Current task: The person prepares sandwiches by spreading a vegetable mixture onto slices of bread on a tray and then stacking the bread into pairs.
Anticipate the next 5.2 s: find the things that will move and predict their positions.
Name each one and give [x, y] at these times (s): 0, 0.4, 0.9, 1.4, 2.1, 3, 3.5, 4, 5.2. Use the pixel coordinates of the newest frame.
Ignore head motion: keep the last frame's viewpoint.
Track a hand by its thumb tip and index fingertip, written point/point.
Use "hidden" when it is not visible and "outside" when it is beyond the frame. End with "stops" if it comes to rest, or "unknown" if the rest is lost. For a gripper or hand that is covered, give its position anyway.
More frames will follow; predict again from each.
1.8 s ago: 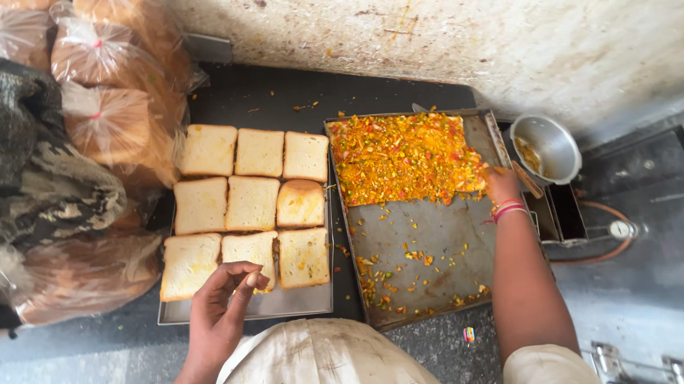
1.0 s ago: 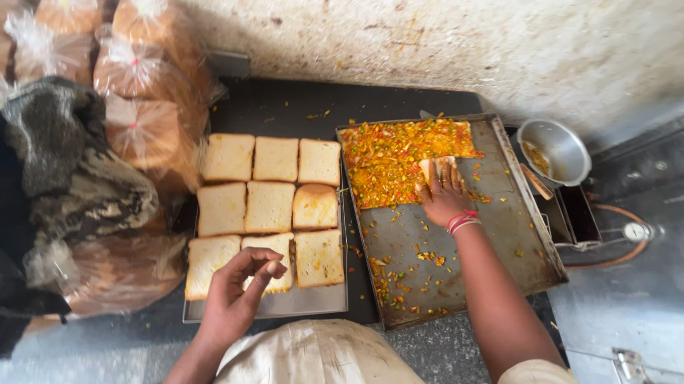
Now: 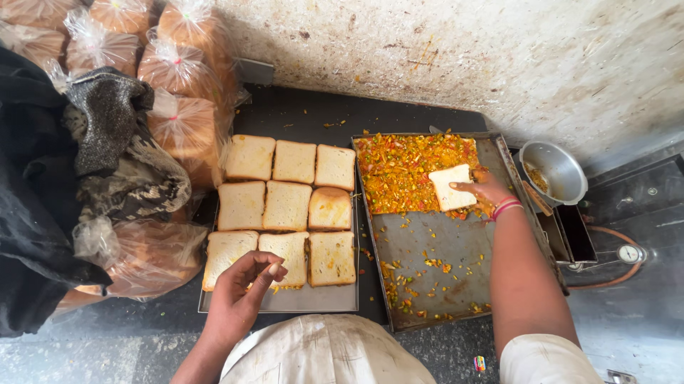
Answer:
bread slice with vegetable spread: [452, 188] [461, 190] [303, 191] [235, 159] [241, 154] stops
bread slice with vegetable spread: hidden [446, 194] [305, 194] hidden hidden hidden hidden hidden hidden
bread slice with vegetable spread: [415, 192] [415, 192] [415, 192] [415, 192] [415, 192] [415, 188] [378, 185] [380, 192] [400, 191]
bread slice with vegetable spread: [382, 194] [382, 194] [382, 194] [382, 194] [382, 194] [382, 194] hidden hidden [404, 210]
left hand: [274, 270]/[277, 264] [284, 267]/[287, 264] [258, 277]/[261, 272] [211, 310]/[219, 298] [261, 272]/[264, 266] [272, 268]/[276, 263] [265, 271]/[268, 265] [264, 264]/[269, 259] [287, 277]/[291, 271]
right hand: [455, 187]/[457, 179] [468, 188]/[463, 176] [324, 186]/[317, 174] [263, 153]/[269, 145] [439, 188]/[446, 186] [412, 192]/[428, 172] [358, 205]/[370, 170] [403, 184]/[409, 183] [407, 187]/[408, 178]

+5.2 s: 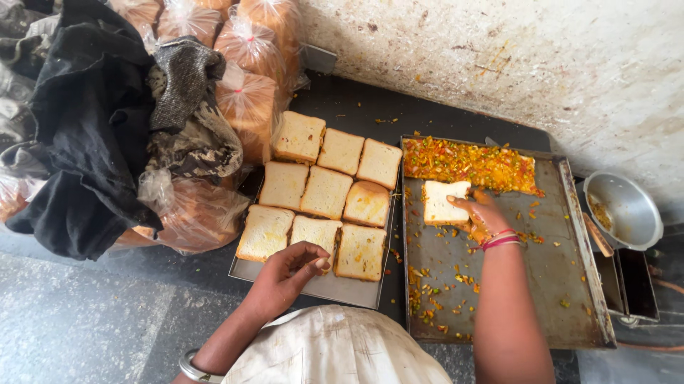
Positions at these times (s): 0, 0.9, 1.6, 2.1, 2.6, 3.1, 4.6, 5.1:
bread slice with vegetable spread: [446, 202] [343, 146] [337, 143] stops
bread slice with vegetable spread: [444, 222] [339, 167] hidden hidden hidden hidden hidden hidden
bread slice with vegetable spread: [518, 173] [518, 173] [518, 173] [509, 163] [514, 157] [483, 158] [395, 156] [377, 153]
bread slice with vegetable spread: [485, 166] [485, 166] [485, 166] [485, 166] [485, 166] hidden [392, 175] [374, 175]
left hand: [321, 264]/[325, 259] [294, 260]/[297, 255] [303, 258]/[306, 254] [332, 284]/[333, 280] [344, 279]/[345, 275] [338, 262]/[340, 258] [329, 265]/[331, 261] [305, 257]/[308, 253]
right hand: [452, 200]/[455, 191] [370, 144]/[368, 138] [433, 200]/[428, 183] [513, 159]/[526, 169] [534, 149]/[515, 141] [470, 164]/[486, 152] [409, 154]/[402, 147] [394, 166]/[402, 162]

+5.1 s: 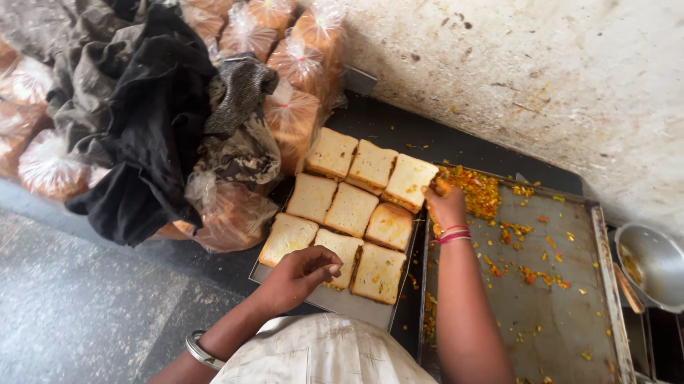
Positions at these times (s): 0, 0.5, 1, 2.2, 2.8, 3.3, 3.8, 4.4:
bread slice with vegetable spread: [482, 196] [477, 193] [451, 174] [472, 190] [382, 216] [308, 196] stops
bread slice with vegetable spread: [451, 180] [451, 180] hidden [461, 207] [365, 233] hidden hidden hidden
left hand: [333, 272]/[335, 269] [328, 267]/[335, 265] [328, 264]/[334, 262] [327, 272]/[332, 269] [329, 262]/[333, 263] [297, 267]/[302, 264] [308, 264]/[314, 261] [320, 276]/[325, 272]
right hand: [422, 192]/[430, 189] [487, 194]/[498, 197] [448, 177]/[447, 164] [484, 190]/[480, 188] [403, 213]/[397, 207] [330, 200]/[329, 191] [330, 212]/[347, 186] [401, 289]/[399, 281]

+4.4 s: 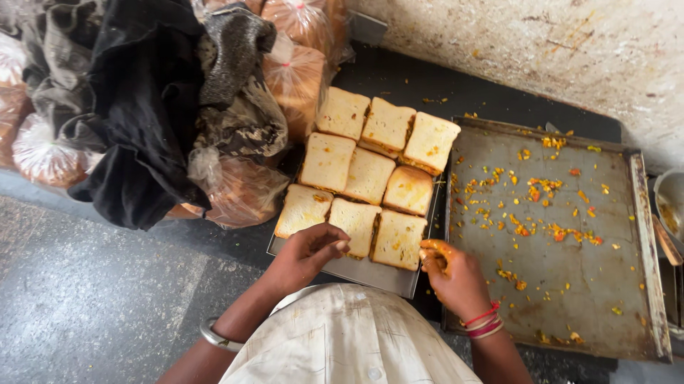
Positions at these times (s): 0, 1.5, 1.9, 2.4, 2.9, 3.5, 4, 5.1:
white bread vegetable sandwich: [399, 239] [397, 245] [403, 243] [373, 171] stops
white bread vegetable sandwich: [354, 226] [354, 226] [354, 226] [354, 226] [354, 226] [353, 235] [343, 230] [417, 209]
left hand: [340, 245]/[344, 241] [336, 242]/[340, 240] [336, 233]/[342, 230] [322, 240]/[325, 235] [314, 228]/[321, 226] [319, 238]/[321, 229] [310, 242]/[311, 235] [305, 236]/[304, 226]
right hand: [424, 255]/[422, 246] [403, 247]/[413, 240] [406, 241]/[409, 226] [391, 161]/[387, 159] [391, 185]/[401, 156] [389, 255]/[387, 240] [375, 244]/[374, 236] [430, 208]/[419, 196]

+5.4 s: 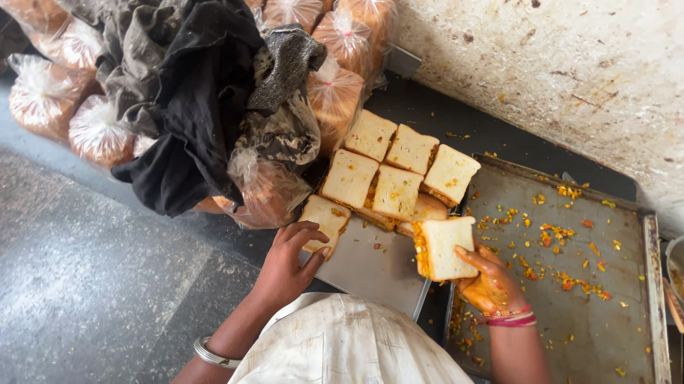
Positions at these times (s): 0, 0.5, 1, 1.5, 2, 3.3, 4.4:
white bread vegetable sandwich: [446, 249] [434, 214] [438, 220] [435, 215] stops
white bread vegetable sandwich: [323, 224] [323, 224] [323, 224] [323, 224] [323, 224] [325, 230] [368, 246]
left hand: [321, 254]/[323, 242] [326, 256]/[327, 243] [362, 237]/[364, 221] [384, 209]/[390, 205] [373, 215]/[382, 204] [312, 258]/[311, 230] [331, 274]/[348, 245]
right hand: [460, 250]/[448, 234] [440, 217]/[437, 202] [448, 228]/[447, 224] [444, 225]/[462, 214] [427, 239]/[450, 213] [352, 238]/[351, 234] [390, 249]/[395, 237]

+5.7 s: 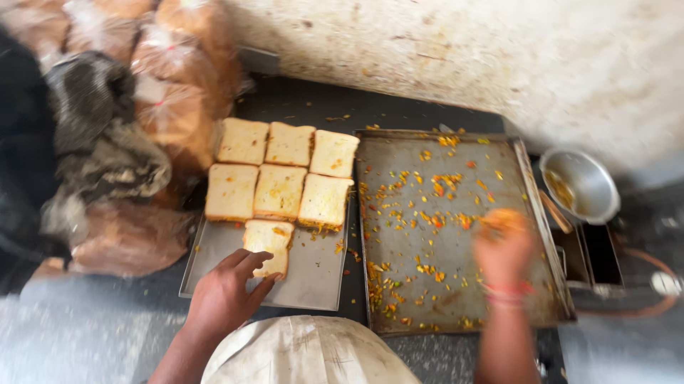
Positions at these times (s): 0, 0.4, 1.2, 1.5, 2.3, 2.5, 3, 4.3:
large dark metal baking tray: [456, 228] [456, 228] [461, 230] [448, 228] [431, 268] [424, 286] [478, 254] [487, 246]
left hand: [275, 277]/[268, 257] [345, 308]/[340, 292] [385, 322]/[368, 284] [393, 289]/[361, 277] outside/[356, 367] outside/[342, 381] [380, 346]/[376, 330] [417, 305]/[412, 320]
right hand: [488, 224]/[493, 217] [469, 232]/[470, 218] [545, 267]/[569, 262] [533, 261]/[532, 264] [558, 261]/[554, 270] [561, 274]/[553, 284] [604, 267]/[597, 260] [406, 175]/[407, 156]

